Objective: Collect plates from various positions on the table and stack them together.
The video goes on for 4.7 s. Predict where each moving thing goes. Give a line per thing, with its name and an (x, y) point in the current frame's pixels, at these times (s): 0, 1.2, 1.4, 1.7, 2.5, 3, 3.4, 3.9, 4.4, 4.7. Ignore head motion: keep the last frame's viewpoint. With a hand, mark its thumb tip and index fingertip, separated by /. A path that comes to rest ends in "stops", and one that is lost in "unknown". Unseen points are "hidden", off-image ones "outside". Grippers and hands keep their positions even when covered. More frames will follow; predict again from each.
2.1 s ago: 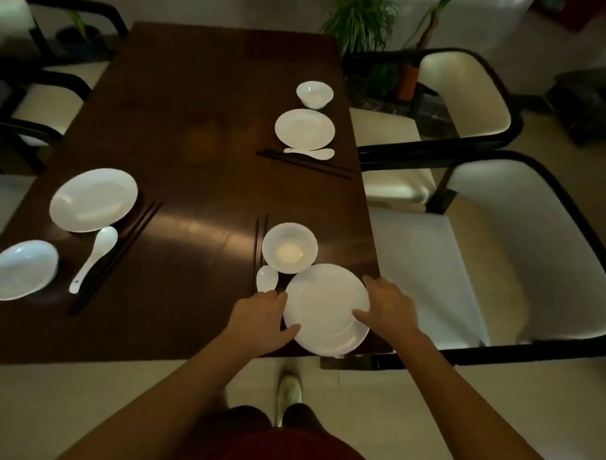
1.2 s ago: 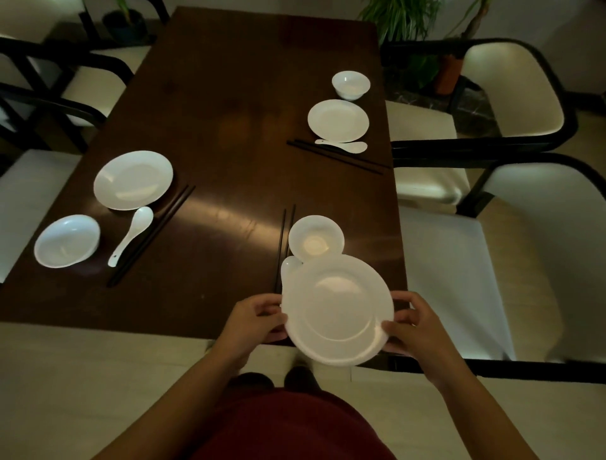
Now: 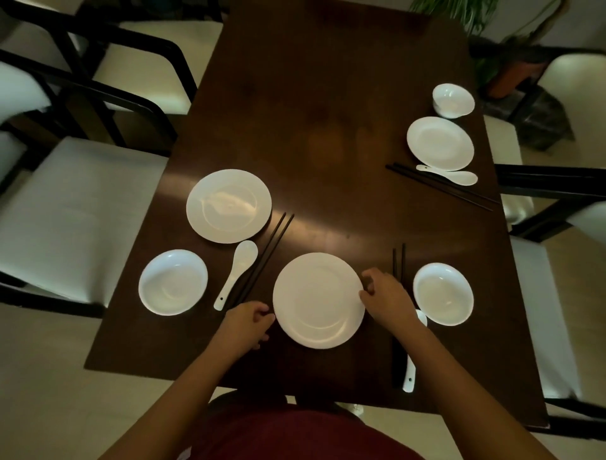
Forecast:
white plate: (318, 300) (328, 316) (328, 316) (328, 316) hidden hidden hidden hidden hidden hidden
white plate: (228, 206) (239, 212) (242, 196) (300, 245) (318, 303) (306, 301) stops
left hand: (271, 311)/(267, 299) (190, 206)/(195, 200) (193, 186)/(196, 176) (242, 223)/(254, 206) (277, 285)/(288, 269) (370, 201)/(375, 175) (443, 121)/(443, 105) (418, 134)/(408, 123) (405, 129)/(409, 122) (389, 129)/(395, 118)
right hand: (357, 287)/(359, 272) (270, 188)/(263, 178) (275, 175)/(271, 163) (341, 238)/(338, 222) (358, 297)/(355, 289) (418, 220)/(423, 210) (481, 131)/(491, 119) (465, 148)/(469, 148) (469, 146)/(468, 138) (468, 151)/(468, 138)

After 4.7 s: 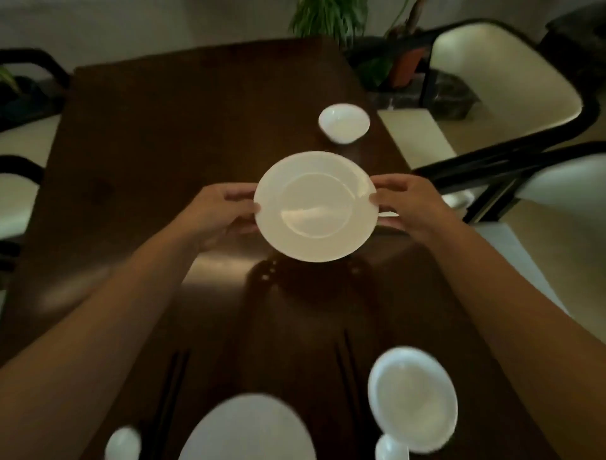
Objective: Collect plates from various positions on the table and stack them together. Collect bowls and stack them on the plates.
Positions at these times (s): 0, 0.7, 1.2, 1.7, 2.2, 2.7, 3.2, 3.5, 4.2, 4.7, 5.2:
white plate: (316, 206) (264, 451) (271, 456) (259, 430) stops
small white bowl: (344, 123) (344, 123) (344, 123) (344, 123) (344, 123) (344, 123) (344, 124) (340, 114) (215, 439) outside outside
left hand: (259, 207)/(265, 187) outside/(188, 439) outside/(180, 453) outside/(192, 411) (277, 188)/(273, 158) (318, 97)/(304, 94) (320, 129)/(317, 130) (310, 122)/(309, 121) (176, 404)/(179, 404) outside outside
right hand: (369, 199)/(362, 182) (310, 452)/(302, 424) (302, 457)/(304, 429) (298, 443)/(303, 408) (327, 200)/(332, 163) (377, 108)/(383, 105) (365, 132)/(362, 122) (359, 122)/(359, 108) (290, 377)/(285, 332) outside/(282, 451) (393, 441)/(393, 413)

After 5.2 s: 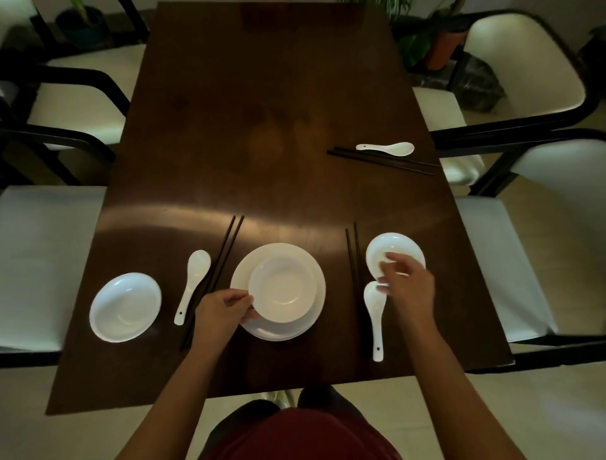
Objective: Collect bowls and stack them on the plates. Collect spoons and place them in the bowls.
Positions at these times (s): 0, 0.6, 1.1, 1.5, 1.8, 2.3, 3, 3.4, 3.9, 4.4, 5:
small white bowl: (282, 288) (287, 301) (287, 301) hidden hidden hidden hidden hidden hidden hidden hidden
small white bowl: (395, 256) (403, 254) (290, 276) (280, 293) (277, 297) (252, 320) (252, 320) (252, 320) hidden hidden hidden
small white bowl: (125, 306) (125, 306) (125, 306) (125, 306) (125, 306) (128, 305) (169, 265) (278, 278) (283, 285) stops
white ceramic spoon: (376, 317) (376, 317) (376, 317) (376, 317) (376, 317) (376, 317) (376, 317) (376, 317) (376, 317) (377, 317) (368, 286)
left hand: (249, 297)/(251, 293) (251, 297)/(252, 293) (247, 288)/(254, 299) (251, 304)/(252, 298) (252, 301)/(253, 296) (124, 332)/(124, 335) (148, 299)/(143, 284) (242, 292)/(247, 273) (253, 294)/(243, 277) (254, 295)/(247, 281) (221, 286)/(218, 277)
right hand: (381, 264)/(383, 253) (423, 269)/(427, 261) (318, 273)/(315, 261) (308, 284)/(313, 267) (312, 279)/(310, 269) (312, 280)/(310, 270) (311, 281)/(311, 270) (310, 282)/(309, 272) (312, 282)/(308, 272) (374, 316)/(382, 323) (368, 292)/(370, 291)

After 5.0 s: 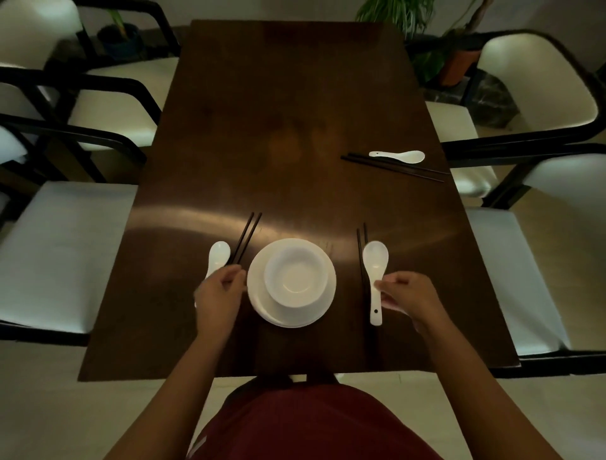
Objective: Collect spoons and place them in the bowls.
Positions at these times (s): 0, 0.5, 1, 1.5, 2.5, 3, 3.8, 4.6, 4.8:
white ceramic spoon: (376, 279) (284, 265) (249, 261) (233, 248) (313, 214) (359, 134) (353, 126) (301, 198) hidden
white ceramic spoon: (215, 264) (208, 268) (186, 255) (242, 252) (316, 222) (350, 150) (344, 144) hidden hidden
white ceramic spoon: (400, 156) (400, 156) (400, 156) (400, 156) (400, 156) (400, 156) (331, 154) (299, 212) (288, 257)
left hand: (239, 272)/(236, 265) (205, 288)/(200, 287) (200, 270)/(203, 266) (253, 261)/(254, 263) (294, 236)/(305, 233) (320, 179)/(328, 176) (315, 172)/(322, 169) (269, 208)/(277, 201) (249, 248)/(258, 250)
right hand: (375, 285)/(377, 284) (299, 267)/(300, 267) (274, 264)/(275, 264) (264, 250)/(267, 250) (342, 202)/(338, 198) (426, 148)/(433, 154) (360, 142)/(359, 136) (331, 211)/(326, 204) (315, 257)/(313, 248)

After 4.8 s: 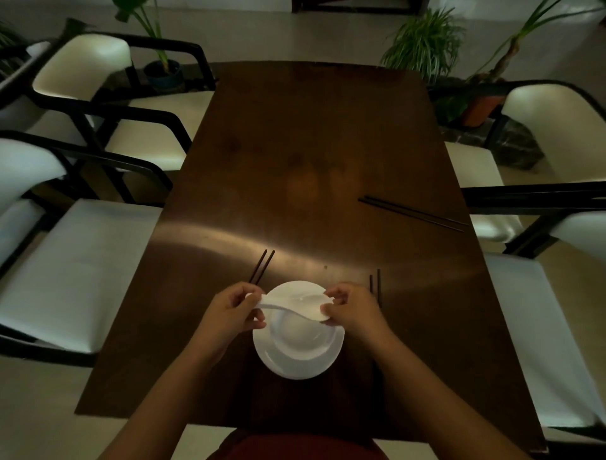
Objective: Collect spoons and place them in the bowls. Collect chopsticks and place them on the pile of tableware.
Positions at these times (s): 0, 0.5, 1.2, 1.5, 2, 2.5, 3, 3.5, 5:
white ceramic spoon: (296, 304) (284, 323) (290, 321) stops
pair of black chopsticks: (377, 318) (377, 318) (377, 318) (375, 337) (372, 330) (365, 291) (328, 261) (362, 242) (348, 230)
pair of black chopsticks: (259, 272) (259, 272) (259, 272) (242, 302) (231, 299) (214, 276) (321, 260) (356, 242) (344, 229)
pair of black chopsticks: (413, 212) (413, 212) (413, 212) (413, 212) (413, 212) (413, 212) (413, 212) (413, 212) (380, 233)
left hand: (258, 294)/(267, 298) (248, 316)/(256, 314) (223, 311)/(214, 306) (230, 333)/(223, 326) (219, 330)/(214, 326) (220, 295)/(229, 289) (321, 278)/(338, 266) (366, 260)/(380, 257) (352, 238)/(362, 243)
right hand: (324, 308)/(322, 298) (316, 317)/(312, 310) (369, 331)/(381, 332) (370, 347)/(379, 345) (370, 344)/(372, 346) (355, 296)/(353, 289) (320, 260)/(325, 256) (362, 233)/(356, 228) (411, 214)/(396, 212)

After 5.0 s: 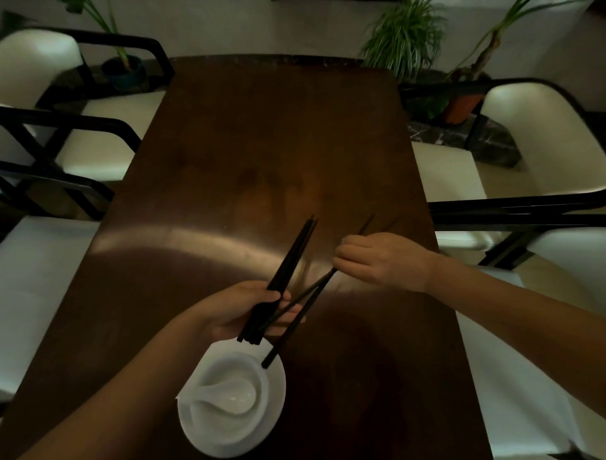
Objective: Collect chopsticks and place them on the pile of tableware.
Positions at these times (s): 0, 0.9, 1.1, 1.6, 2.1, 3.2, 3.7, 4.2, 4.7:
pair of black chopsticks: (282, 282) (290, 310) (301, 309) (321, 262) (312, 305) (246, 429) stops
pair of black chopsticks: (277, 280) (288, 306) (300, 305) (322, 257) (313, 300) (245, 427) stops
pair of black chopsticks: (320, 285) (296, 315) (305, 314) (325, 263) (316, 306) (248, 430) stops
left hand: (284, 295)/(296, 299) (292, 327)/(307, 334) (274, 320)/(310, 338) (215, 287)/(262, 274) (228, 348)/(257, 362) (177, 456)/(197, 453) (171, 446)/(186, 455) (165, 451)/(184, 459) (166, 363)/(177, 352)
right hand: (355, 263)/(336, 261) (306, 256)/(296, 266) (317, 240)/(311, 258) (323, 219)/(285, 233) (331, 251)/(313, 280) (284, 389)/(283, 396) (289, 405)/(277, 407) (284, 412)/(273, 415) (259, 436)/(263, 426)

